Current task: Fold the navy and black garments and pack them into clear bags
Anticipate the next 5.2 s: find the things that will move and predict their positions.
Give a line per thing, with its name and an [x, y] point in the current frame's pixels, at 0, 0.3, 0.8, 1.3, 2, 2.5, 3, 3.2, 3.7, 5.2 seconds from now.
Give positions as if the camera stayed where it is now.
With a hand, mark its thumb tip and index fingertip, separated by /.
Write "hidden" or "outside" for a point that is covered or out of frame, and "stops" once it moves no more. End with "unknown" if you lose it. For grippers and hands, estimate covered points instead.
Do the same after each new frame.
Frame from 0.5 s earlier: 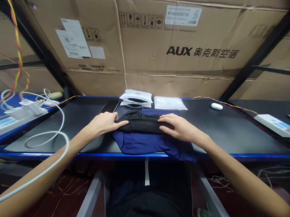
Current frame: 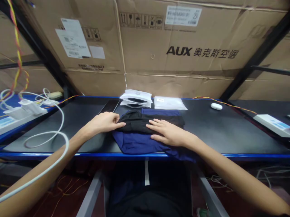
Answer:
black garment: [147, 123] [147, 123] [167, 125] [164, 125] [169, 126] [176, 123] [171, 126] [169, 127] [169, 127] [169, 125]
clear plastic bag: [169, 103] [169, 103] [169, 103] [169, 103] [169, 103] [169, 103] [169, 103] [169, 103] [169, 103] [148, 111]
left hand: [125, 124]/[115, 126] [128, 113]/[122, 116] [164, 126]/[160, 124] [155, 118]/[150, 119] [157, 115]/[154, 114] [181, 138]/[182, 126] [151, 132]/[152, 118] [148, 132]/[150, 119] [154, 118]/[156, 112] [145, 119]/[140, 122]
right hand: [152, 138]/[146, 126] [157, 137]/[151, 126] [176, 131]/[170, 124] [180, 129]/[174, 122] [188, 129]/[181, 121] [194, 132]/[189, 125] [176, 127]/[169, 117] [173, 130]/[163, 123] [171, 137]/[163, 123] [177, 134]/[165, 124]

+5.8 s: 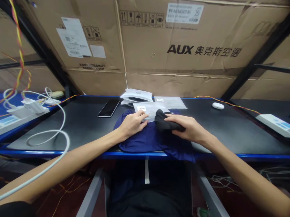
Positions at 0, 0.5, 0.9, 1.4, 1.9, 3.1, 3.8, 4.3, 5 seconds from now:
black garment: [166, 123] [158, 127] [155, 121] [154, 118] [153, 116] [153, 114] [154, 113] [155, 115] [154, 109]
left hand: [147, 120]/[149, 116] [146, 120]/[150, 116] [146, 119]/[146, 120] [145, 119]/[145, 119] [145, 121]/[146, 120] [144, 120]/[145, 120] [140, 119]/[148, 114] [147, 121]/[149, 118] [160, 118]/[165, 119]
right hand: [172, 130]/[163, 121] [164, 134]/[153, 126] [158, 123]/[157, 121] [154, 124]/[150, 113] [150, 120]/[154, 116] [160, 117]/[152, 111] [161, 127]/[154, 120] [172, 121]/[169, 119] [174, 119]/[171, 119]

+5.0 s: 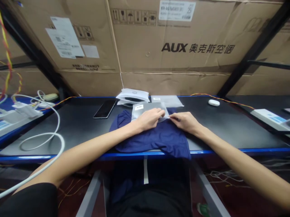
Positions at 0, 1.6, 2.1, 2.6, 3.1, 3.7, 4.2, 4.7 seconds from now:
navy garment: [151, 136] [151, 136] [151, 136] [151, 136] [151, 136] [151, 136] [151, 136] [150, 130]
clear plastic bag: [150, 110] [152, 112] [152, 111] [136, 91] [136, 91] [133, 90] stops
left hand: [156, 117]/[162, 118] [136, 119]/[139, 115] [142, 114]/[153, 108] [129, 94]/[136, 87] [135, 99]/[135, 89] [145, 133]/[149, 118] [146, 132]/[149, 119] [140, 110]/[140, 108]

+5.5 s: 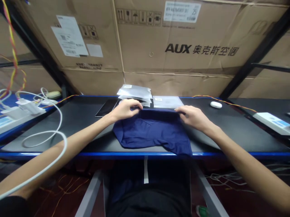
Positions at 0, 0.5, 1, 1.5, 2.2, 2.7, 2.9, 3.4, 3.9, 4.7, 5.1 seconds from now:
navy garment: [153, 128] [153, 131] [152, 131] [151, 125] [149, 123] [144, 122] [144, 122] [159, 123] [161, 123] [153, 119] [163, 120]
left hand: [139, 111]/[142, 111] [138, 123]/[142, 121] [122, 150]/[127, 143] [130, 118]/[128, 119] [129, 119]/[120, 116] [124, 121]/[117, 122] [119, 116]/[117, 115] [153, 116]/[154, 111] [155, 127]/[157, 123] [139, 110]/[138, 108] [167, 138]/[169, 130]
right hand: [180, 114]/[174, 113] [178, 127]/[173, 124] [185, 160]/[177, 146] [182, 124]/[183, 126] [164, 124]/[161, 119] [146, 138]/[142, 126] [156, 131]/[152, 122] [169, 126]/[165, 120] [173, 126]/[168, 117] [176, 126]/[172, 116] [180, 128]/[176, 118]

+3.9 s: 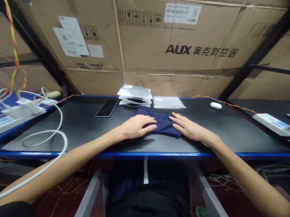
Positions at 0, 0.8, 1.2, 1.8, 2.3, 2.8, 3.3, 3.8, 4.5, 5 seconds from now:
navy garment: [162, 124] [153, 119] [163, 120] [157, 125] [162, 126] [171, 126] [172, 125] [170, 124] [161, 125] [157, 117]
clear plastic bag: [169, 102] [169, 102] [169, 102] [169, 102] [169, 102] [168, 104] [159, 109] [158, 109] [161, 109] [161, 106]
left hand: [156, 127]/[157, 123] [139, 110]/[138, 108] [167, 139]/[170, 130] [139, 128]/[141, 117] [146, 121]/[150, 114] [157, 119]/[161, 111] [152, 119]/[153, 118] [148, 117]/[151, 117] [151, 120]/[156, 117] [148, 116]/[154, 112]
right hand: [173, 126]/[168, 118] [176, 126]/[172, 117] [180, 129]/[176, 118] [161, 130]/[156, 118] [165, 135]/[159, 120] [174, 134]/[167, 120] [175, 136]/[167, 121] [175, 130]/[166, 123] [167, 131]/[156, 124] [159, 120]/[154, 117]

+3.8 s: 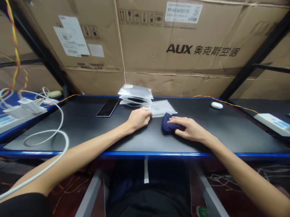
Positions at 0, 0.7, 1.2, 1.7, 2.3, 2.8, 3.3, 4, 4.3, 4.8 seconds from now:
navy garment: [171, 124] [162, 125] [158, 117] [156, 110] [158, 112] [159, 111] [159, 109] [159, 110] [161, 110] [162, 112]
left hand: [148, 116]/[151, 116] [151, 119]/[156, 117] [149, 116]/[155, 112] [150, 114]/[153, 111] [150, 116]/[153, 114] [150, 115]/[152, 115] [150, 116]/[154, 116] [150, 117]/[154, 116] [147, 116]/[153, 115] [141, 118]/[155, 115]
right hand: [176, 130]/[166, 123] [168, 131]/[156, 124] [160, 120]/[154, 117] [155, 112]/[158, 111] [159, 116]/[157, 114] [160, 116]/[159, 111] [162, 111]/[159, 111] [166, 113]/[161, 110] [172, 121]/[166, 118] [179, 120]/[172, 117]

